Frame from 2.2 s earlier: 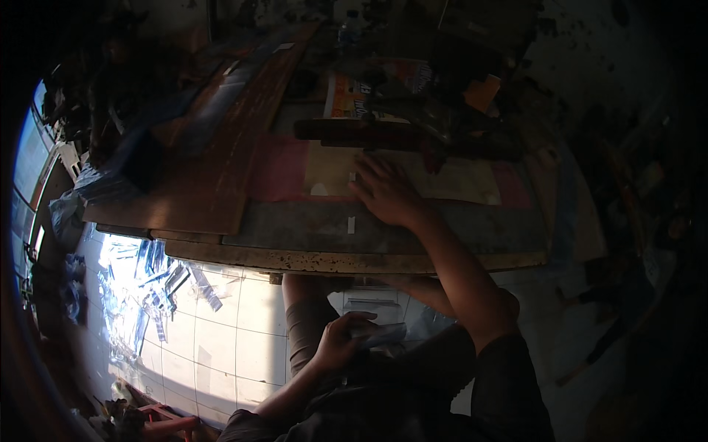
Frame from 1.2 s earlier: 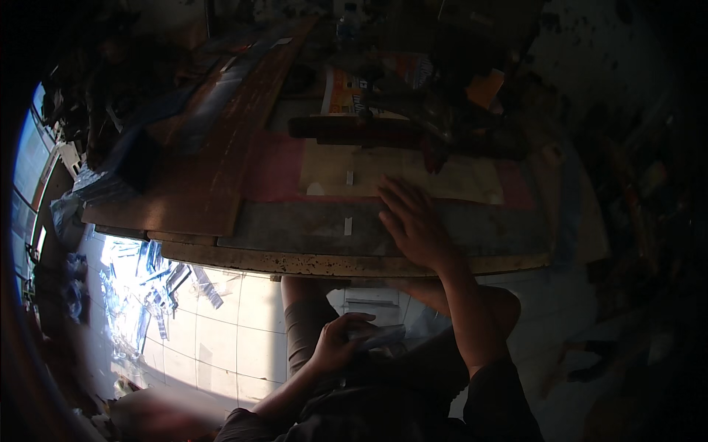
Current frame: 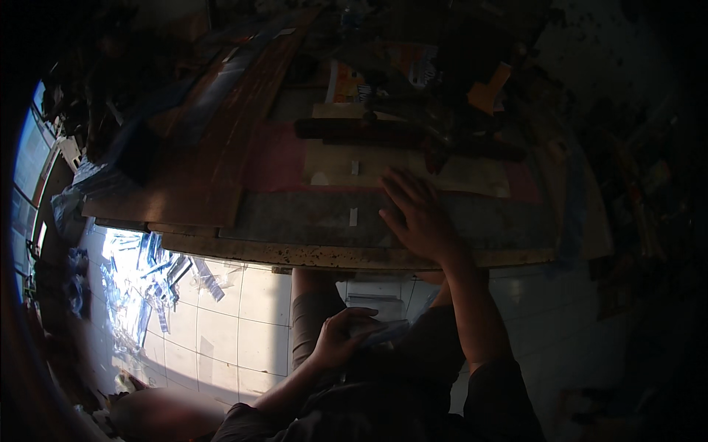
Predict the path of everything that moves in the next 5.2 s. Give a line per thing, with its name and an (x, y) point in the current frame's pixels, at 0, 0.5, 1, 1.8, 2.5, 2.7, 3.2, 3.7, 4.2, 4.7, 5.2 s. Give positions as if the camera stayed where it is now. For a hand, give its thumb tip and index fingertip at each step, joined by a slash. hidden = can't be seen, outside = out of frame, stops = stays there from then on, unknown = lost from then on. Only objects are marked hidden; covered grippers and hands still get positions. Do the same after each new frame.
right hand: (384, 212)/(386, 179) (382, 213)/(387, 179) (383, 217)/(388, 183) (414, 275)/(433, 261) (414, 275)/(433, 263) (414, 275)/(435, 263) (415, 274)/(435, 262) (420, 273)/(439, 260) (422, 246)/(428, 224) (390, 147)/(394, 128) (390, 147)/(393, 136)

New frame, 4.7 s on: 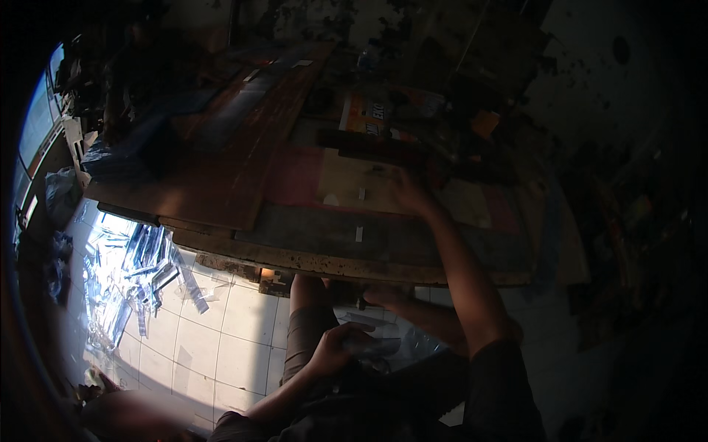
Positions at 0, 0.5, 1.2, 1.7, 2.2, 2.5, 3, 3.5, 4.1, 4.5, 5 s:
right hand: (389, 181)/(394, 165) (389, 182)/(392, 172) (394, 226)/(394, 209) (391, 221)/(394, 202) (392, 220)/(395, 200) (399, 220)/(399, 205) (397, 222)/(399, 208) (395, 226)/(397, 209) (419, 282)/(431, 274) (434, 316)/(470, 315) (427, 319)/(464, 318)

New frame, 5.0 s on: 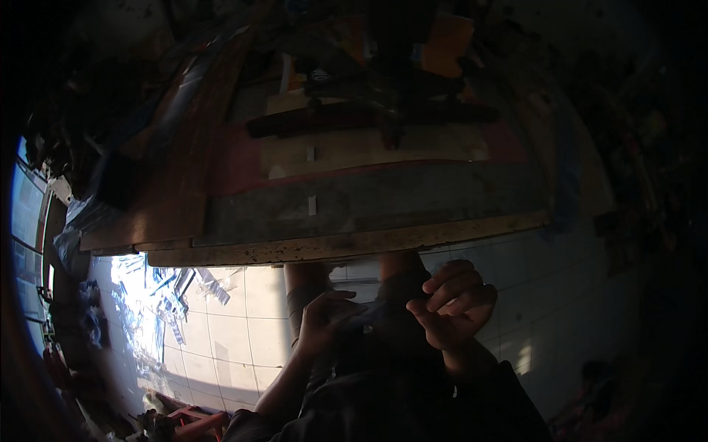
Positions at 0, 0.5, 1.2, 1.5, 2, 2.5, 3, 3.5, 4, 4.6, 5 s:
stack of clear plastic sleeves: (364, 316) (363, 316) (364, 315) (364, 316) (369, 328) (366, 329) (392, 320) (406, 330) (429, 345) (422, 313) (423, 317)
left hand: (354, 314)/(351, 297) (355, 315)/(351, 297) (355, 314)/(350, 295) (357, 314)/(351, 298) (357, 331)/(354, 308) (357, 329)/(347, 305) (380, 320)/(366, 295) (402, 348)/(403, 327) (429, 362)/(432, 340) (405, 334)/(407, 327) (407, 338)/(411, 330)
right hand: (401, 309)/(449, 307) (399, 311)/(449, 306) (395, 307)/(438, 306) (395, 288)/(418, 288) (404, 264)/(382, 262) (396, 281)/(398, 249) (423, 311)/(413, 293) (409, 363)/(416, 326) (433, 378)/(445, 352) (416, 326)/(419, 299) (414, 341)/(421, 298)

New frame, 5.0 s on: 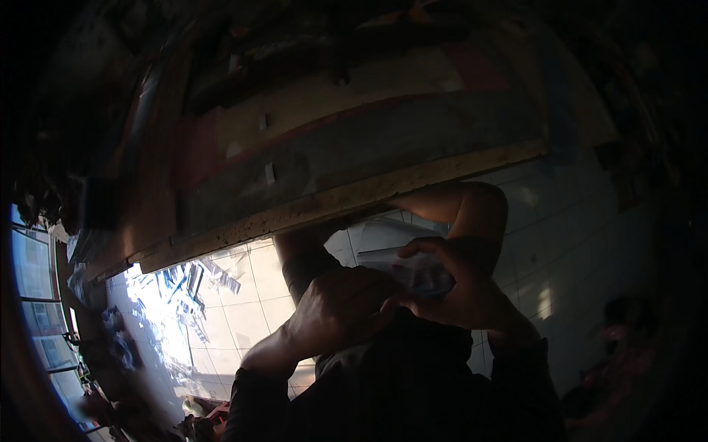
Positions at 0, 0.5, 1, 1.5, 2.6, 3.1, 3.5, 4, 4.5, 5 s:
stack of clear plastic sleeves: (409, 274) (405, 281) (402, 280) (403, 274) (402, 270) (401, 264) (406, 259) (407, 264) (400, 285) (395, 354)
left hand: (394, 301)/(396, 292) (393, 310)/(391, 304) (383, 315)/(385, 307) (385, 308)/(383, 297) (379, 306)/(377, 300) (386, 306)/(386, 300) (361, 283)/(362, 265) (374, 281)/(382, 273) (378, 302)/(388, 284) (376, 351)/(400, 350)
right hand: (404, 304)/(402, 252) (401, 312)/(393, 256) (395, 313)/(385, 257) (402, 311)/(397, 252) (402, 314)/(401, 250) (401, 309)/(403, 245) (412, 294)/(416, 239) (423, 284)/(424, 243) (459, 285)/(422, 230) (537, 221)/(564, 179)

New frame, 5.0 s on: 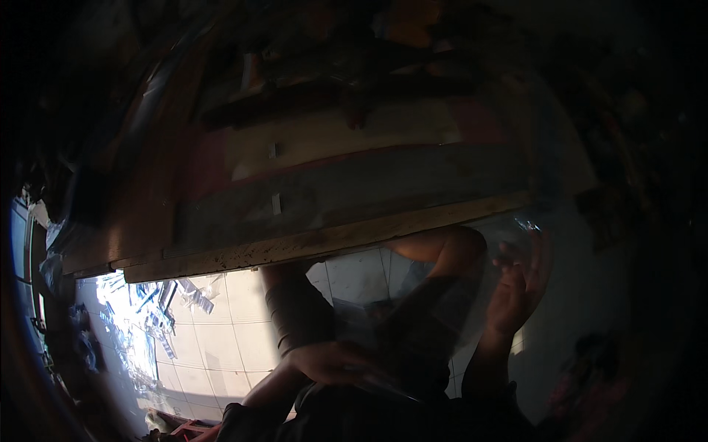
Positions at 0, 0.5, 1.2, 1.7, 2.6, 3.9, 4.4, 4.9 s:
stack of clear plastic sleeves: (382, 381) (387, 332) (380, 328) (380, 309) (392, 320) (390, 311) stops
large clear plastic sheet: (448, 293) (422, 260) (421, 249) (409, 254) (427, 246) stops
left hand: (364, 379)/(387, 378) (366, 325)/(378, 319) (361, 326)/(373, 317) (369, 299)/(378, 290) (371, 314)/(380, 307) (375, 308)/(386, 305) stops
right hand: (517, 265)/(542, 229) (474, 195)/(491, 172) (477, 165)/(486, 153) (410, 335)/(402, 321) (473, 151)/(480, 139) (475, 149)/(480, 140) (473, 149)/(473, 136) (473, 148)/(472, 136)

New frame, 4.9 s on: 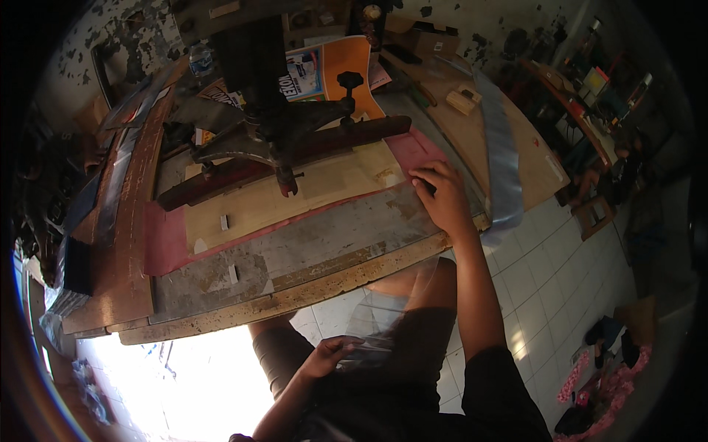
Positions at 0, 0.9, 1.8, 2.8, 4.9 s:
stack of clear plastic sleeves: (367, 351) (368, 351) (369, 354) (394, 344) (367, 394)
large clear plastic sheet: (398, 281) (397, 282) (394, 279) (405, 280) (354, 321)
left hand: (352, 348)/(362, 343) (352, 349)/(362, 344) (354, 349)/(363, 341) (377, 351)/(383, 338) (345, 395)/(355, 387)
right hand: (418, 182)/(416, 170) (417, 182)/(415, 172) (413, 178)/(412, 174) (428, 214)/(417, 178) (377, 321)/(378, 313)

